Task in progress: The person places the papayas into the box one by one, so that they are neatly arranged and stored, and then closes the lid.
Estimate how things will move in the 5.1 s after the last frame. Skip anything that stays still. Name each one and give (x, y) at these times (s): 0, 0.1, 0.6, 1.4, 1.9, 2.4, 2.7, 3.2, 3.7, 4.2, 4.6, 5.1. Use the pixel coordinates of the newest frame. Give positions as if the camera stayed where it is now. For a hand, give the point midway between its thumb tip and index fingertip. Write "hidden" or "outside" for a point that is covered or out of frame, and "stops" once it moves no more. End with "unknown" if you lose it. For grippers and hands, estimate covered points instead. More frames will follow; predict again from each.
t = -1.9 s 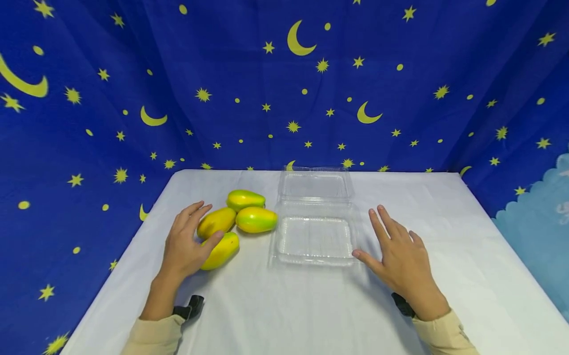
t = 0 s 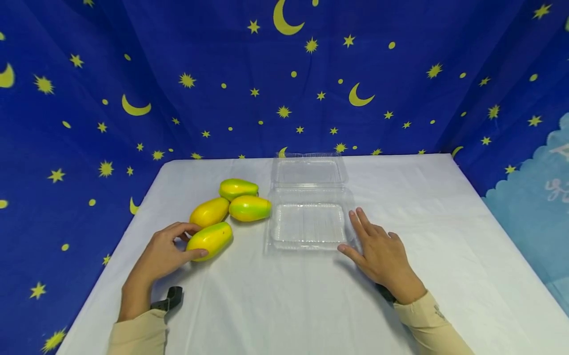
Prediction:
yellow-green papaya: (210, 242) (210, 242) (209, 242) (214, 241) (224, 231) (248, 222) (259, 215) (290, 209) (315, 218) (320, 221) (325, 224) (329, 227)
left hand: (202, 240) (201, 241) (200, 243) (202, 241) (212, 232) (236, 225) (248, 218) (278, 213) (303, 221) (310, 223) (316, 225) (321, 228)

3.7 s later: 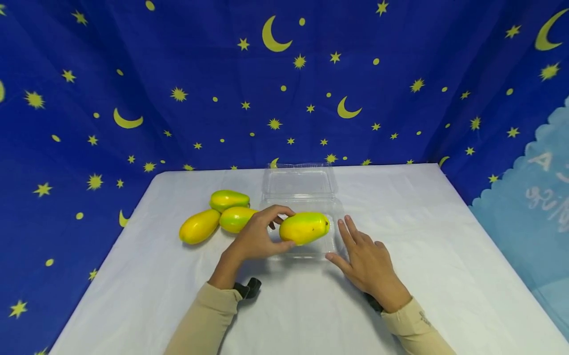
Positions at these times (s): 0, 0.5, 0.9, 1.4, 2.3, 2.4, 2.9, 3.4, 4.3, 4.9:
yellow-green papaya: (304, 228) (310, 230) (314, 233) (319, 236) (326, 239) (326, 239) (324, 240) (323, 239) (317, 242) (317, 242)
left hand: (293, 231) (299, 233) (306, 235) (311, 237) (318, 240) (318, 241) (316, 240) (309, 230) (270, 204) (231, 195)

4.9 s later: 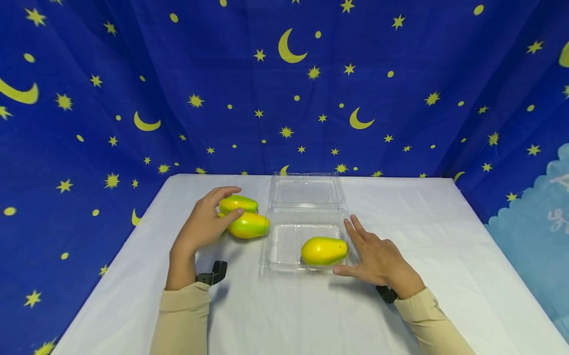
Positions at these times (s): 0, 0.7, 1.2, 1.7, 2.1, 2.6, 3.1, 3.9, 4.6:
yellow papaya: (209, 231) (209, 231) (209, 231) (209, 230) (209, 230) (208, 229) (200, 221) (219, 194) (267, 196)
left hand: (240, 200) (218, 207) (213, 213) (213, 220) (212, 222) (211, 220) (203, 211) (221, 188) (269, 192)

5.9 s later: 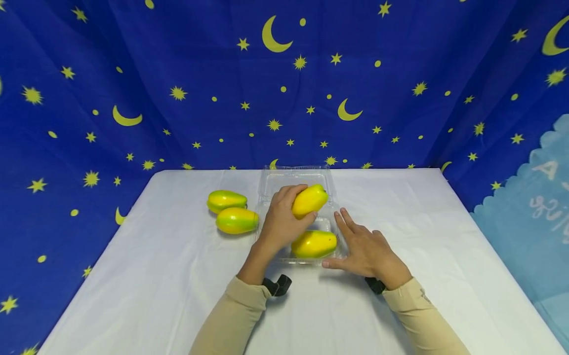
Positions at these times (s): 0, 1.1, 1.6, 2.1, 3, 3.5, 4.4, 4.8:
yellow papaya: (309, 201) (317, 213) (321, 218) stops
left hand: (309, 199) (318, 211) (320, 214) (319, 213) (284, 190) (239, 204) (233, 222) (232, 221)

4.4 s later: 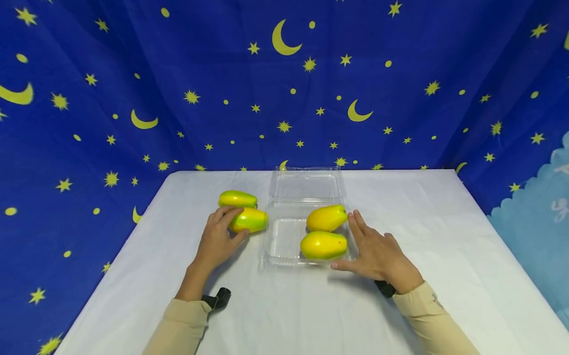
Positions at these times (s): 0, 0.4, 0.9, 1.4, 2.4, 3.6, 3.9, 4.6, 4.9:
yellow-green papaya: (248, 221) (247, 221) (246, 220) (245, 220) (244, 214) (276, 224) (280, 226) (287, 235) (288, 239)
left hand: (243, 222) (242, 221) (240, 221) (239, 221) (236, 214) (268, 225) (272, 228) (280, 236) (280, 239)

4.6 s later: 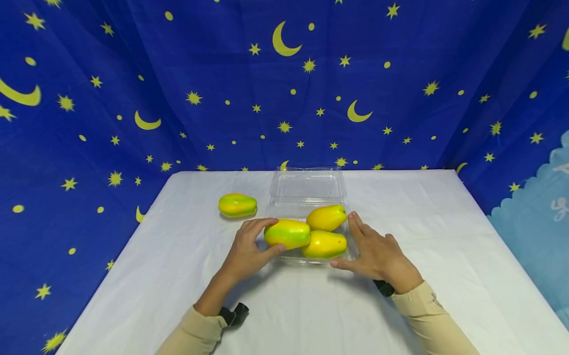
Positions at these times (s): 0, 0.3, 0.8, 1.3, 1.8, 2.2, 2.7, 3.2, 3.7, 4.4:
left hand: (280, 234) (280, 238) (279, 241) (278, 243) (276, 243) (274, 238) (273, 230) (266, 204) (256, 189) (242, 185)

